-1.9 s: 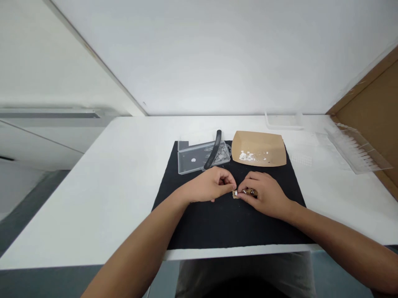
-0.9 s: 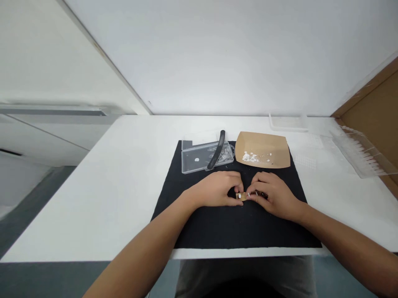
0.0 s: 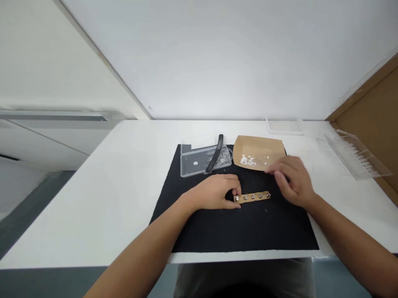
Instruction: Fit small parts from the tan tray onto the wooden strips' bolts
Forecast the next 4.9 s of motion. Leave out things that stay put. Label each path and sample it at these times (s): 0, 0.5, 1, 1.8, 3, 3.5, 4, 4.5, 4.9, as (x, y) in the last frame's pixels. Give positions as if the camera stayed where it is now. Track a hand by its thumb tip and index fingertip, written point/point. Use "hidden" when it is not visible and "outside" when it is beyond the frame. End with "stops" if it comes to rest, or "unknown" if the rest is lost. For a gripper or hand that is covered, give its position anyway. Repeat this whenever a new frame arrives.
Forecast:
left hand: (239, 207)/(239, 199) (238, 208)/(236, 199) (238, 208)/(235, 199) (238, 209)/(235, 197) (240, 209)/(236, 197) (241, 213)/(236, 196) (250, 196)/(255, 194) (251, 201)/(258, 199) (251, 199)/(257, 198)
right hand: (274, 173)/(267, 173) (300, 159)/(305, 155) (296, 167)/(299, 157) (294, 159)/(295, 160) (298, 165)/(298, 167) (295, 158)/(298, 159) (258, 197)/(258, 193) (258, 197)/(261, 195) (256, 195)/(256, 191)

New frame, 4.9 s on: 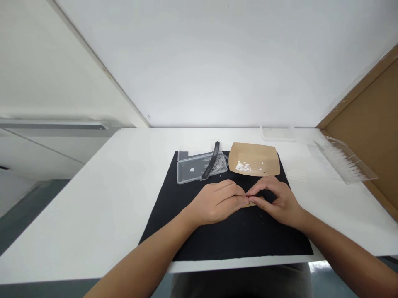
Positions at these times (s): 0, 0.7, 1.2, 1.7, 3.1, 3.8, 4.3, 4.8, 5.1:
small white nail tip: hidden hidden (251, 195) (249, 198) (243, 204) stops
left hand: (245, 204)/(251, 203) (245, 205)/(250, 204) (246, 208)/(248, 204) (244, 216)/(242, 202) (243, 206)/(238, 207) stops
right hand: (250, 200)/(250, 196) (250, 201)/(254, 203) (254, 193)/(256, 196) (253, 196)/(253, 197) (246, 203)/(250, 205) stops

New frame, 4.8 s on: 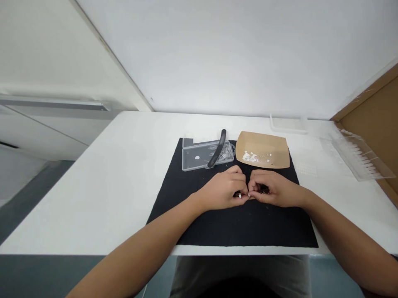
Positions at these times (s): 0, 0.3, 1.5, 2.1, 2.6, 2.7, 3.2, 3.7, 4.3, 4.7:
left hand: (249, 196)/(245, 197) (250, 196)/(245, 198) (250, 196)/(245, 199) (251, 195)/(246, 198) (250, 195)/(244, 198) (249, 195)/(243, 197) (249, 195)/(243, 197) (250, 205)/(246, 198) stops
right hand: (251, 195)/(254, 196) (251, 195)/(254, 196) (250, 196)/(252, 195) (249, 195)/(251, 194) (249, 191)/(251, 193) (248, 194)/(251, 193) (247, 194)/(252, 194) (263, 170)/(265, 170) (262, 169)/(264, 170) (260, 172)/(261, 173)

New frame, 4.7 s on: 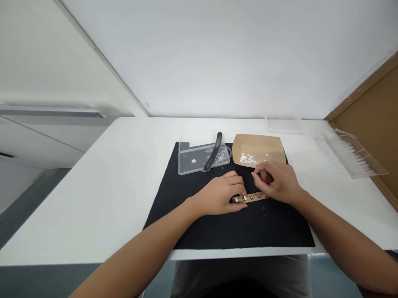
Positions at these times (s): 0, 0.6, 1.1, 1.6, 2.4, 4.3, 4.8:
right hand: (255, 174)/(257, 175) (251, 178)/(254, 179) (258, 169)/(260, 170) (262, 165)/(264, 164) (260, 168)/(261, 167) unknown

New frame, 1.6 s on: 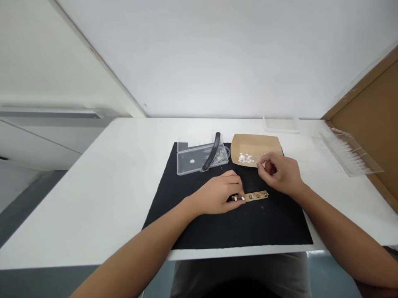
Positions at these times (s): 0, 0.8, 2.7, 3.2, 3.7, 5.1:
left hand: (245, 201)/(245, 200) (245, 203)/(240, 199) (244, 204)/(242, 196) (244, 202)/(242, 192) stops

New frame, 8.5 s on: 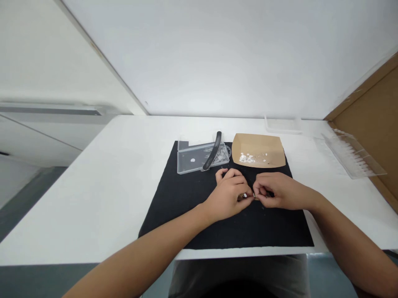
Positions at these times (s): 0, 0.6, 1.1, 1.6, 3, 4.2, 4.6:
right hand: (261, 198)/(263, 199) (262, 199)/(262, 198) (260, 197)/(262, 198) (258, 197)/(260, 197) (253, 195)/(256, 195) (298, 154)/(295, 152) (298, 155)/(297, 156)

